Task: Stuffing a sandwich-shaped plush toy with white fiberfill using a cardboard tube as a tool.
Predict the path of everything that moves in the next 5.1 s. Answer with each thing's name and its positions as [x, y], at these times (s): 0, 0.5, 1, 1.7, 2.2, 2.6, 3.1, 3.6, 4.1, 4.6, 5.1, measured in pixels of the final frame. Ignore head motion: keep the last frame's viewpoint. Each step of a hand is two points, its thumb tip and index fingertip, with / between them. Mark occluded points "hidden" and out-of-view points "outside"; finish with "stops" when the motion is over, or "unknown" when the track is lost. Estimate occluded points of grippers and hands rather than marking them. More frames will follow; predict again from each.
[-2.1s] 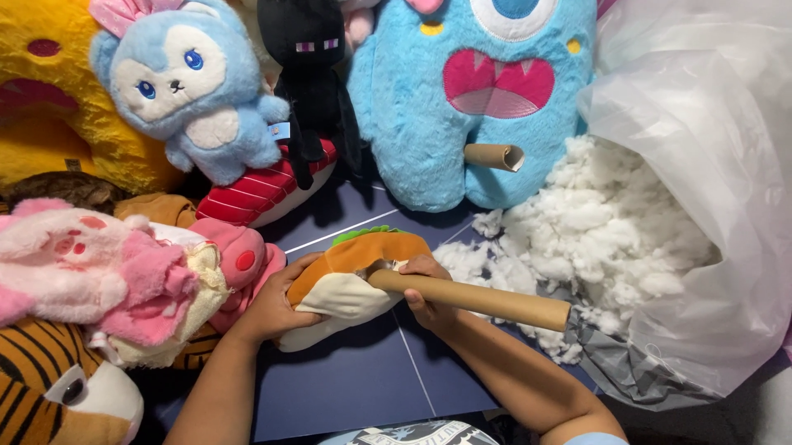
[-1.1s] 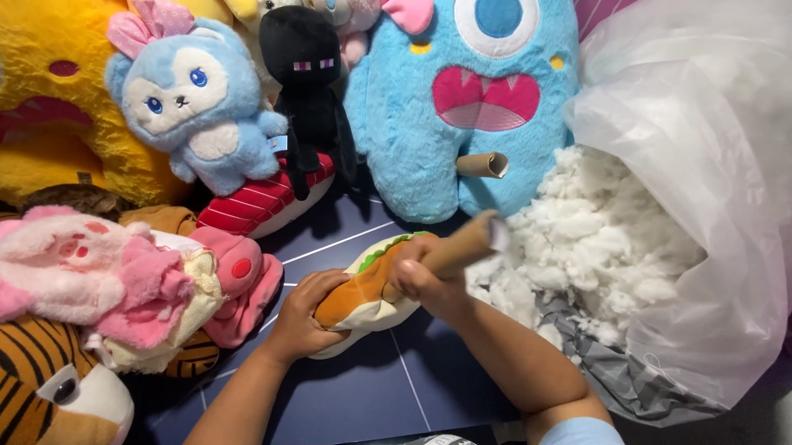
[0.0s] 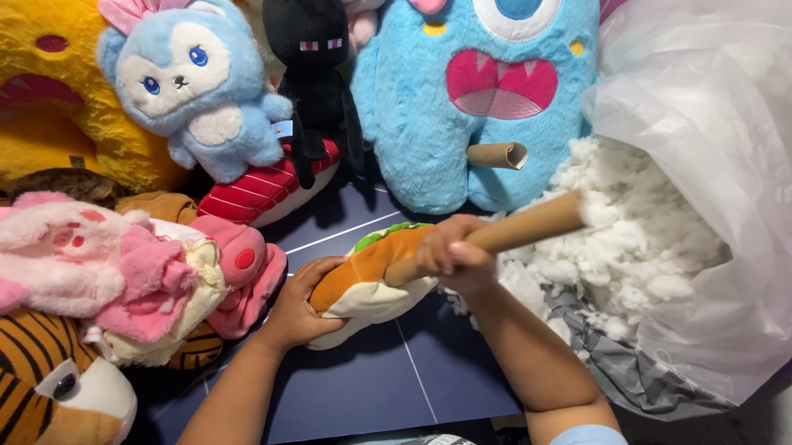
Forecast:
sandwich-shaped plush toy: [369, 282] [366, 289] [366, 282] [366, 282] [367, 284] [365, 277] [352, 276] [353, 281] [356, 281] [349, 293] [348, 291]
long cardboard tube: [483, 242] [447, 238] [460, 239] [465, 243] [441, 231] [513, 247] [492, 240] [453, 244] [478, 204] [433, 232] [433, 231]
handful of white fiberfill: [484, 268] [484, 268] [484, 268] [484, 268] [484, 268] [484, 268] [466, 267] [405, 275] [373, 271] [374, 284] [377, 285]
left hand: [347, 319]/[346, 263] [349, 321]/[354, 266] [345, 318]/[348, 261] [347, 319]/[350, 262] [347, 320]/[348, 261] [329, 312]/[328, 252] [310, 308]/[311, 247] [320, 315]/[320, 253] [320, 315]/[322, 257] [326, 318]/[331, 262] [329, 318]/[332, 262]
right hand: [449, 248]/[456, 265] [413, 246]/[422, 259] [430, 243]/[438, 258] [436, 246]/[442, 261] [407, 239]/[417, 254] [482, 266]/[481, 234] [477, 252]/[463, 229] [442, 258]/[429, 236] [438, 239]/[445, 203] [387, 235]/[405, 250] [389, 235]/[407, 251]

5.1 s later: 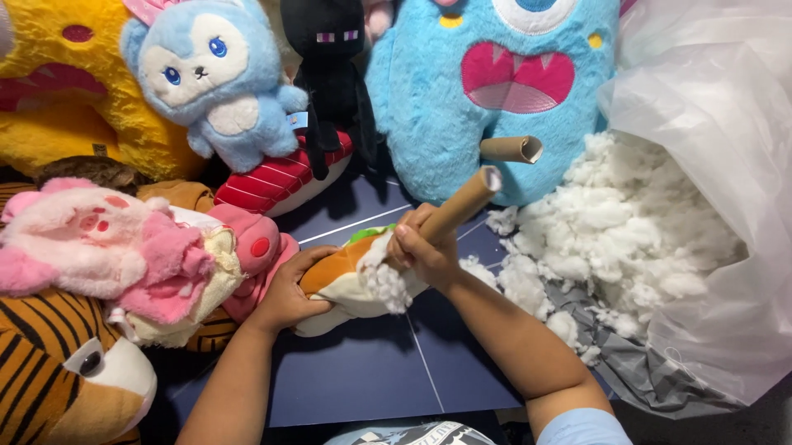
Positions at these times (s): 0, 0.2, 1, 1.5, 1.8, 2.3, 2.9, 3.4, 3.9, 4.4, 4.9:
long cardboard tube: [443, 221] [531, 235] [513, 201] [506, 217] [454, 230] [463, 230] [520, 239] [549, 233] [451, 225] [453, 233] [450, 232]
handful of white fiberfill: [386, 274] [385, 269] [387, 271] [385, 281] [392, 272] [392, 261] [388, 262] [384, 254] [386, 246] [378, 264] [379, 258]
left hand: [338, 306]/[342, 251] [338, 302]/[340, 247] [336, 302]/[337, 246] [334, 300]/[337, 244] [334, 300]/[337, 243] [328, 294]/[330, 238] [328, 295]/[331, 239] [326, 292]/[329, 239] [331, 296]/[339, 244] stops
right hand: [399, 224]/[416, 240] [478, 215]/[497, 240] [486, 183]/[487, 195] [459, 203]/[473, 220] [411, 224]/[424, 241] [418, 221]/[435, 243] [475, 227]/[491, 245] [510, 223]/[521, 235] [406, 227]/[422, 243] stops

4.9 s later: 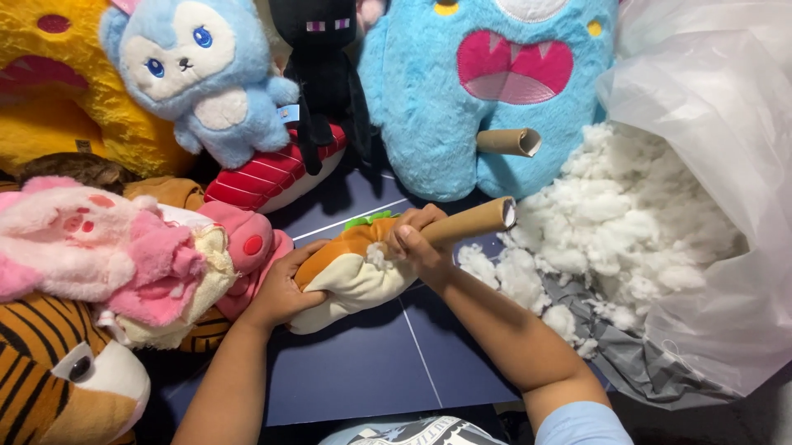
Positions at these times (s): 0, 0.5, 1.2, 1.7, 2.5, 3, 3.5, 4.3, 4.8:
long cardboard tube: [448, 230] [458, 214] [511, 215] [547, 221] [505, 196] [455, 243] [501, 242] [444, 267] [447, 257]
handful of white fiberfill: [376, 255] [387, 262] [382, 255] [385, 259] [391, 263] [382, 259] [376, 270] [374, 250] [377, 252]
right hand: [402, 227]/[420, 245] [410, 222]/[425, 233] [463, 211]/[480, 224] [498, 215]/[518, 227] [458, 180]/[471, 196] [401, 239]/[415, 255] [443, 239]/[467, 258] [391, 258]/[411, 274] [397, 250]/[412, 271]

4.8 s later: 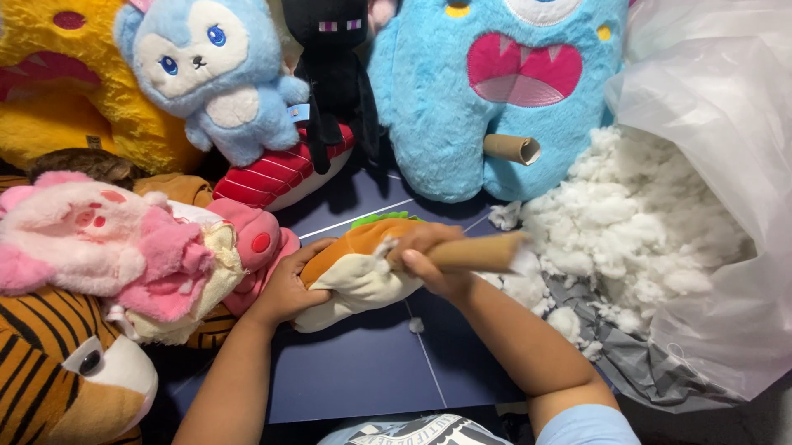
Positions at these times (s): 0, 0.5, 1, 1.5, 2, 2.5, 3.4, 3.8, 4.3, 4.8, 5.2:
long cardboard tube: [453, 255] [487, 271] [471, 238] [461, 238] [472, 226] [469, 241] [420, 339] [414, 331] [423, 247] [556, 245] [552, 248]
right hand: [404, 247]/[418, 268] [427, 257]/[445, 274] [428, 232]/[439, 247] [412, 237]/[424, 250] [426, 223]/[441, 238] [420, 232]/[437, 250] [421, 351]/[405, 344] [420, 335]/[411, 336] [397, 260]/[393, 246] [521, 227]/[523, 239] [506, 226]/[517, 247]

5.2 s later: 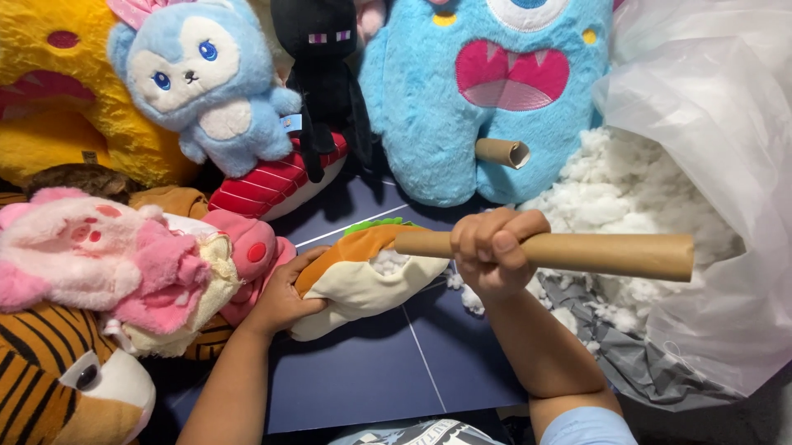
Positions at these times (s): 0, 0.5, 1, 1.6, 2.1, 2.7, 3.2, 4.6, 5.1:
long cardboard tube: [542, 251] [516, 259] [465, 243] [465, 246] [507, 241] [504, 250] [450, 245] [450, 258] [470, 257]
right hand: [497, 231]/[509, 250] [461, 250]/[478, 269] [421, 240]/[438, 255] [417, 248]/[435, 260] [459, 240]/[477, 254] [455, 247]/[470, 266] [407, 248]/[419, 259] [402, 258]/[416, 275] [421, 254]/[439, 271]

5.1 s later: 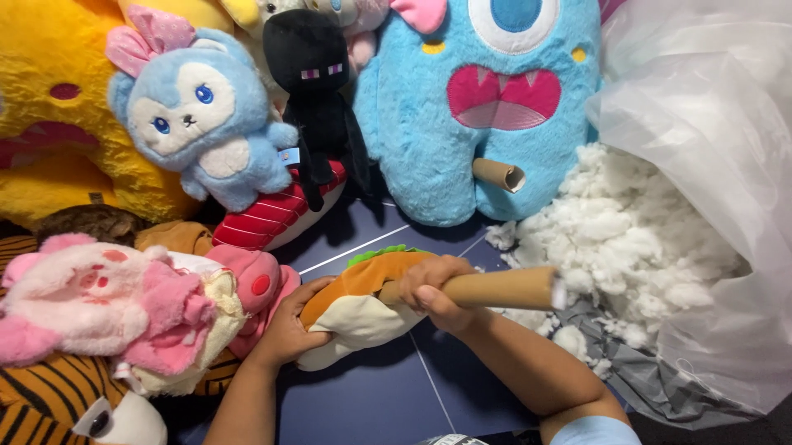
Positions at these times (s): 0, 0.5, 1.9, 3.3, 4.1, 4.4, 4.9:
long cardboard tube: [468, 290] [507, 286] [449, 269] [518, 291] [485, 272] [444, 270] [458, 282]
right hand: [418, 290]/[438, 305] [455, 278]/[471, 296] [405, 270]/[420, 278] [467, 289]/[476, 295] [440, 273]/[451, 283] [399, 278]/[415, 286] [411, 282]/[426, 290]

